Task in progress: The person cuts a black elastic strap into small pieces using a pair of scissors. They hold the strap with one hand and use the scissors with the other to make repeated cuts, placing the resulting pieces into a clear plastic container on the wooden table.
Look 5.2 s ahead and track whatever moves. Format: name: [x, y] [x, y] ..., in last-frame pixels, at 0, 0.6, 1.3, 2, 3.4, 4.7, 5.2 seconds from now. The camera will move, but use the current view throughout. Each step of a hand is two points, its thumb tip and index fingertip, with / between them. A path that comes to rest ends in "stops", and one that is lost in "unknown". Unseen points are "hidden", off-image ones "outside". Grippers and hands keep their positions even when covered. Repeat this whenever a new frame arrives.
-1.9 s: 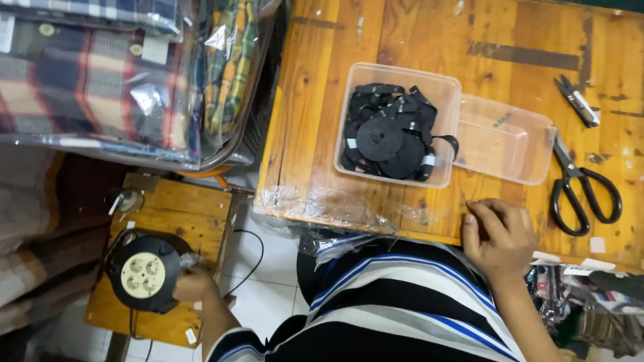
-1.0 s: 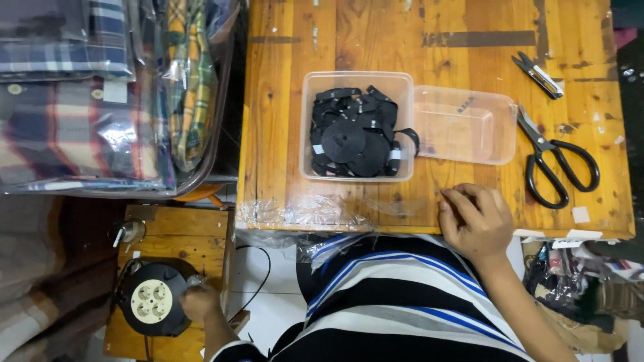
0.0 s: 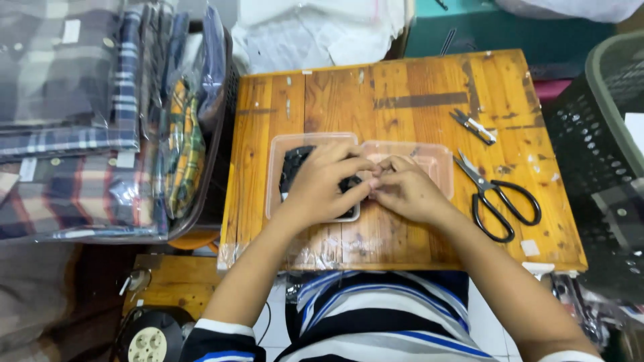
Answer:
roll of black elastic strap: hidden hidden hidden hidden hidden [327, 139] [339, 152]
loose black elastic strap: [362, 183] [378, 175] [386, 151] [355, 146] [336, 156] hidden hidden
left hand: [373, 185]/[376, 170] [389, 174]/[390, 155] [339, 138]/[337, 139] [276, 132]/[271, 136] [325, 164]/[323, 157] [327, 145]/[314, 140] [337, 155]/[339, 141]
right hand: [376, 198]/[372, 190] [383, 189]/[372, 185] [452, 152]/[448, 146] [436, 156]/[449, 139] [418, 165]/[417, 168] [414, 156]/[408, 155] [350, 166]/[348, 147]

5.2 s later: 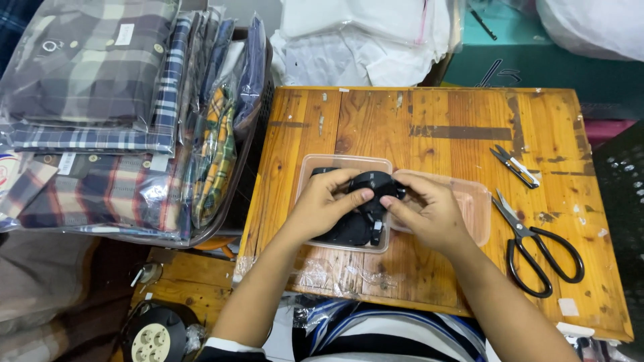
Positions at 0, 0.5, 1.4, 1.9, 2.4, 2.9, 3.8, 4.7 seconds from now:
black-handled scissors: [525, 237] [525, 237] [525, 237] [525, 237] [525, 237] [525, 237] [523, 235] [506, 291]
square clear tub of black strap rolls: [343, 203] [342, 202] [324, 159] stops
shallow clear plastic container: [453, 208] [453, 208] [453, 208] [453, 208] [453, 208] [453, 208] [441, 206] [434, 218]
roll of black elastic strap: [374, 187] [437, 208] [386, 252] [350, 232] [341, 230] [343, 227] [338, 229] [341, 225]
left hand: [373, 192]/[376, 175] [383, 264]/[368, 201] [385, 262]/[392, 230] [388, 258]/[362, 212] [434, 247]/[434, 238] [443, 244]/[447, 221] [425, 218]/[450, 198] [438, 258]/[466, 229]
right hand: [384, 203]/[384, 182] [447, 209]/[446, 190] [415, 250]/[402, 235] [435, 234]/[418, 213] [443, 234]/[453, 186] [447, 212]/[458, 175] [530, 281]/[538, 237] [563, 333]/[485, 290]

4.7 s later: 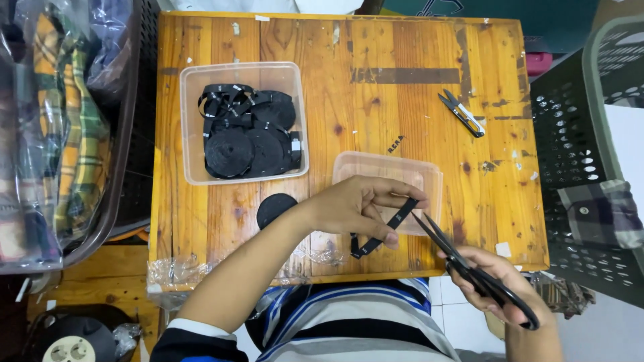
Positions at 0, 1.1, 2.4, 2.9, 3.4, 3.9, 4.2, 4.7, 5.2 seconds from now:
black-handled scissors: [468, 269] [447, 256] [440, 254] [438, 253] [433, 254] [448, 258] [467, 245] [447, 210] [457, 191]
small black strap piece: hidden hidden hidden hidden hidden [390, 195] [381, 182] stops
left hand: [396, 241]/[423, 200] [394, 244]/[423, 204] [394, 245]/[424, 207] [394, 246]/[423, 208] [393, 246]/[422, 206] [389, 233]/[398, 164] [384, 225]/[381, 151] [417, 248]/[431, 148] [406, 249]/[426, 204]
right hand: [525, 310]/[438, 257] [489, 288]/[417, 247] [490, 281]/[415, 246] [483, 283]/[414, 247] [465, 277]/[410, 248] [500, 297]/[423, 249] [512, 302]/[440, 233] [408, 224]/[435, 184] [416, 204]/[442, 163]

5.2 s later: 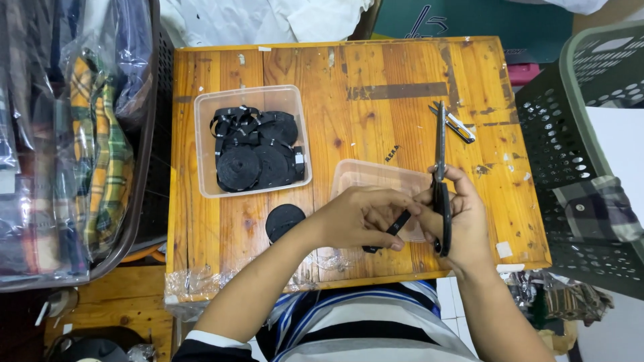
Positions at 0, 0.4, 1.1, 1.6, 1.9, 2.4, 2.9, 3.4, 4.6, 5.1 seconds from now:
black-handled scissors: [441, 191] [477, 206] [459, 267] [450, 262] [447, 261] [445, 261] [441, 260] [439, 260] [434, 258] [437, 253]
left hand: [402, 250]/[418, 207] [397, 243]/[414, 201] [394, 251]/[415, 214] [395, 253]/[417, 215] [396, 251]/[418, 215] [394, 251]/[416, 216] [394, 250]/[415, 215] [393, 249]/[413, 214] [388, 251]/[410, 218] [388, 247]/[410, 200]
right hand: [410, 209]/[431, 170] [486, 237]/[460, 190] [488, 286]/[428, 265] [477, 279]/[423, 262] [474, 278]/[420, 261] [470, 277]/[417, 263] [467, 272]/[416, 261] [465, 274]/[416, 264] [460, 273]/[412, 264] [462, 270]/[412, 259]

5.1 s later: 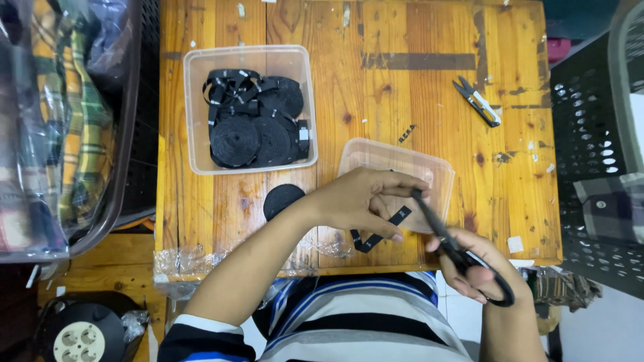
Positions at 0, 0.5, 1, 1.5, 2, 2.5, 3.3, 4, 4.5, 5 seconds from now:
black-handled scissors: [455, 249] [475, 214] [463, 188] [477, 179] [499, 265] [469, 266] [464, 261] [457, 258] stops
small black strap piece: [417, 192] [380, 164] stops
left hand: [401, 239]/[429, 189] [406, 240]/[417, 126] [410, 226]/[428, 140] [412, 240]/[430, 201] [405, 235]/[433, 195] [405, 243]/[434, 202] [405, 245]/[434, 205] [406, 245]/[434, 207] [403, 246]/[432, 208] [400, 243]/[430, 200]
right hand: [485, 272]/[424, 252] [440, 232]/[456, 204] [419, 206]/[449, 172] [436, 193]/[460, 164] [514, 292]/[464, 251] [475, 280]/[432, 252] [473, 274]/[431, 250] [469, 274]/[431, 251] [465, 274]/[429, 250] [461, 279]/[426, 252]

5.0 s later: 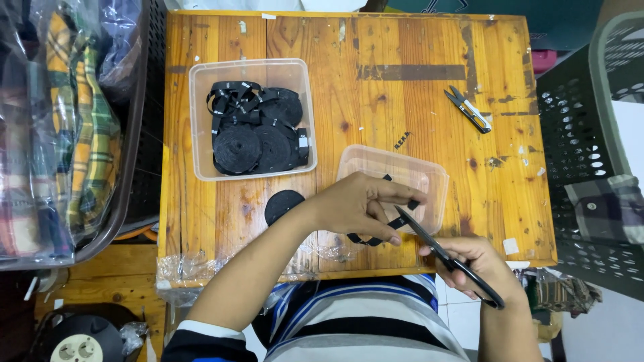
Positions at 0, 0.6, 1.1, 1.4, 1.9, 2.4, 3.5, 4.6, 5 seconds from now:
black-handled scissors: [449, 259] [450, 212] [462, 182] [468, 177] [498, 225] [468, 266] [453, 258] [453, 259] [476, 222]
small black strap piece: [413, 204] [396, 197] [396, 197] [396, 197] [396, 197] hidden hidden hidden hidden
small black strap piece: hidden hidden hidden hidden hidden hidden hidden [413, 211] [408, 175]
left hand: [397, 242]/[424, 201] [401, 244]/[411, 135] [406, 228]/[420, 155] [407, 237]/[430, 190] [403, 233]/[431, 192] [396, 249]/[428, 206] [397, 253]/[430, 213] [392, 251]/[426, 208] [392, 240]/[409, 148]
right hand: [456, 277]/[422, 253] [420, 225]/[433, 199] [417, 202]/[440, 171] [425, 195]/[447, 165] [492, 223]/[466, 213] [515, 300]/[430, 251] [495, 286]/[421, 252] [487, 284]/[425, 258] [496, 262]/[456, 214]

